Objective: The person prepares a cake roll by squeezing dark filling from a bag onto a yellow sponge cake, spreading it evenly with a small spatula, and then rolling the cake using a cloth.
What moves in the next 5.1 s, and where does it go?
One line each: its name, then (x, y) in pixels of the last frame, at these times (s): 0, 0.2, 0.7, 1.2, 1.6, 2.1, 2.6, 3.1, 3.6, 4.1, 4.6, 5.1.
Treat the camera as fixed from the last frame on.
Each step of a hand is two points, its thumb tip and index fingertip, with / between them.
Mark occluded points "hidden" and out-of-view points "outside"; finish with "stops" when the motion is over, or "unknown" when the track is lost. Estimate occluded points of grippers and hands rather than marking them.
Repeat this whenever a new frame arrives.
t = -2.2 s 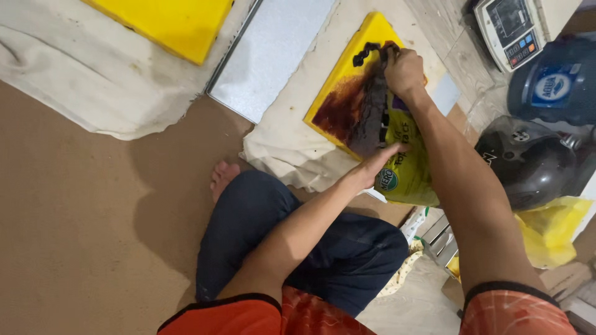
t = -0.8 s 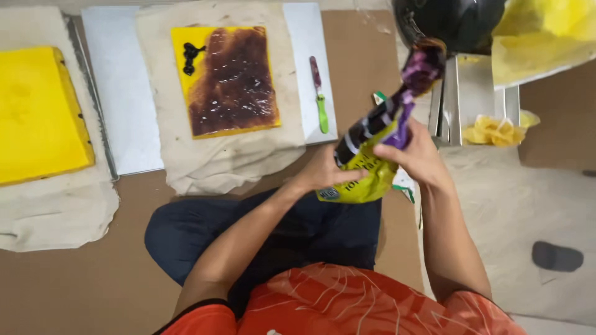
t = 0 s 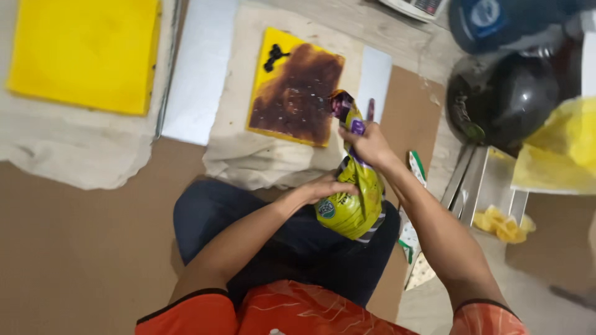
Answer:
green and purple filling bag: (354, 181) (349, 166) (340, 157) (364, 191) (358, 165) (525, 212) (461, 173) stops
green-handled spatula: (371, 112) (371, 112) (371, 112) (371, 112) (371, 112) (371, 112) (371, 112) (371, 112) (374, 124) (287, 69) (299, 69) (272, 67)
left hand: (363, 190)/(363, 177) (357, 183)/(359, 169) (341, 145)/(346, 148) (378, 187)/(383, 193) (355, 188)/(360, 175) (455, 184)/(465, 146) (283, 152)/(280, 141) (259, 117)/(254, 108) (226, 78)/(223, 70) (219, 62)/(217, 54) (218, 61)/(217, 53) (214, 61)/(213, 53)
right hand: (340, 132)/(348, 139) (321, 121)/(329, 121) (290, 86)/(303, 84) (374, 107)/(376, 115) (365, 144)/(370, 124) (541, 194)/(544, 205) (473, 167)/(486, 180) (452, 174)/(470, 176) (366, 144)/(371, 136) (299, 84)/(297, 71) (307, 91)/(310, 76) (277, 86)/(279, 78)

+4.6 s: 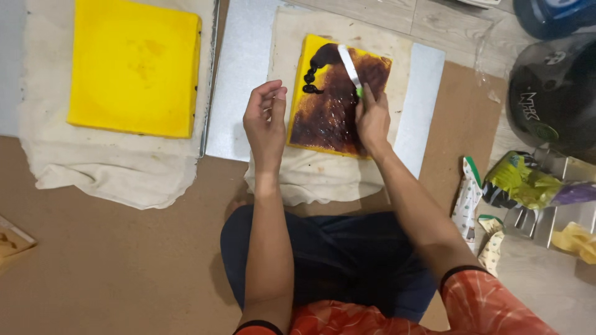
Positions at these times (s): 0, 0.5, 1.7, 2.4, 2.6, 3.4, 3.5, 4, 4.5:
green-handled spatula: (355, 80) (320, 80) (351, 91) (316, 83) (318, 76) (381, 86) (374, 92) (312, 79) (315, 112)
right hand: (362, 102)/(365, 85) (328, 97)/(329, 88) (364, 109)/(366, 97) (337, 102)/(335, 91) (334, 93)/(333, 81) (388, 104)/(392, 92) (381, 108)/(385, 98) (330, 94)/(329, 86) (351, 118)/(339, 106)

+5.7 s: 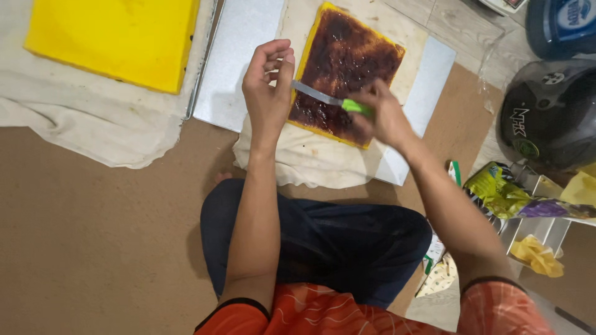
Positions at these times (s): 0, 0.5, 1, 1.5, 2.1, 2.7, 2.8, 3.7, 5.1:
green-handled spatula: (335, 101) (329, 102) (379, 167) (387, 113) (394, 69) (408, 101) (403, 96) (398, 52) (537, 259)
left hand: (290, 57)/(291, 48) (284, 56)/(283, 44) (289, 60)/(289, 47) (290, 61)/(290, 51) (291, 61)/(289, 47) (292, 65)/(290, 52) (291, 66)/(290, 53) (290, 60)/(289, 50) (259, 151)/(247, 139)
right hand: (351, 115)/(349, 97) (344, 99)/(340, 100) (390, 176)/(388, 159) (394, 139)/(395, 121) (400, 94)/(401, 79) (410, 123)/(414, 109) (407, 116)/(411, 102) (407, 76)/(405, 58) (527, 254)/(537, 258)

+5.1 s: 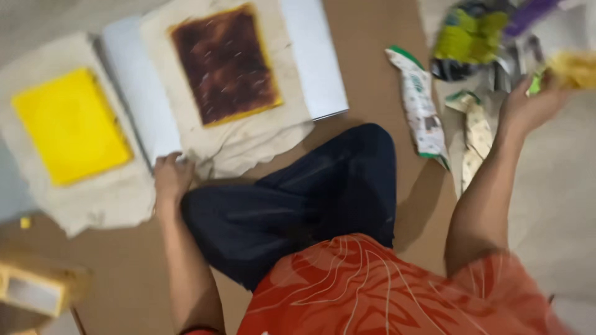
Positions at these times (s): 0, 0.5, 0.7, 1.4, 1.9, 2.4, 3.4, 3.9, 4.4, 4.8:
green-handled spatula: (537, 74) (520, 108) (520, 108) hidden hidden hidden hidden hidden hidden hidden
cream rolling cloth: (244, 132) (252, 134) (251, 134) (244, 130) (243, 128) (259, 126) (253, 125) (252, 124) (241, 133) (238, 130)
left hand: (191, 160)/(183, 157) (193, 143)/(174, 149) (196, 145)/(192, 148) (228, 163)/(215, 144) (196, 160)/(198, 152) (195, 140)/(189, 139) (221, 148)/(222, 139) (223, 140)/(224, 140) (223, 147)/(224, 140) (221, 149)/(223, 140)
right hand: (526, 78)/(540, 73) (302, 104)/(320, 106) (305, 113)/(310, 113) (278, 146)/(280, 131) (290, 132)/(286, 120) (309, 106)/(319, 103) (289, 126)/(287, 123) (279, 135)/(273, 128) (269, 140)/(256, 127) (258, 136)/(252, 130)

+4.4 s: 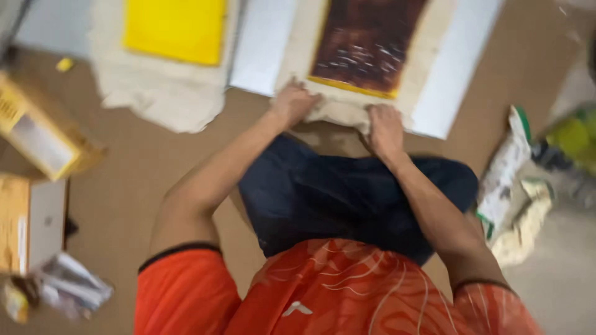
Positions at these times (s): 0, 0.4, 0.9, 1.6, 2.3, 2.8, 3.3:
yellow sponge cake with dark filling: (368, 37) (368, 37) (374, 33) (377, 19) (378, 14) (374, 21) (380, 5)
cream rolling cloth: (345, 104) (353, 103) (356, 99) (371, 57) (370, 61) (369, 68) (374, 45)
left hand: (315, 106)/(319, 99) (318, 108)/(326, 101) (322, 84)/(329, 80) (328, 46)/(345, 40) (341, 64)/(343, 46) (312, 63)/(332, 54) (324, 31)/(340, 28)
right hand: (370, 128)/(369, 110) (375, 122)/(374, 113) (391, 105)/(390, 98) (399, 67)/(404, 63) (397, 73)/(407, 67) (408, 79)/(406, 70) (417, 62)/(413, 44)

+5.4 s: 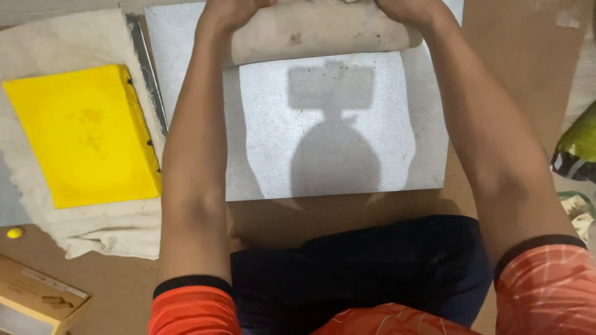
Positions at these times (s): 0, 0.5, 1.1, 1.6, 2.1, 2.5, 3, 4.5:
yellow sponge cake with dark filling: hidden (326, 23) (315, 10) (316, 78) (313, 84) (306, 83) (311, 80) (307, 81)
cream rolling cloth: hidden (327, 19) (315, 4) (318, 35) (314, 34) (314, 36) (316, 31) (310, 152)

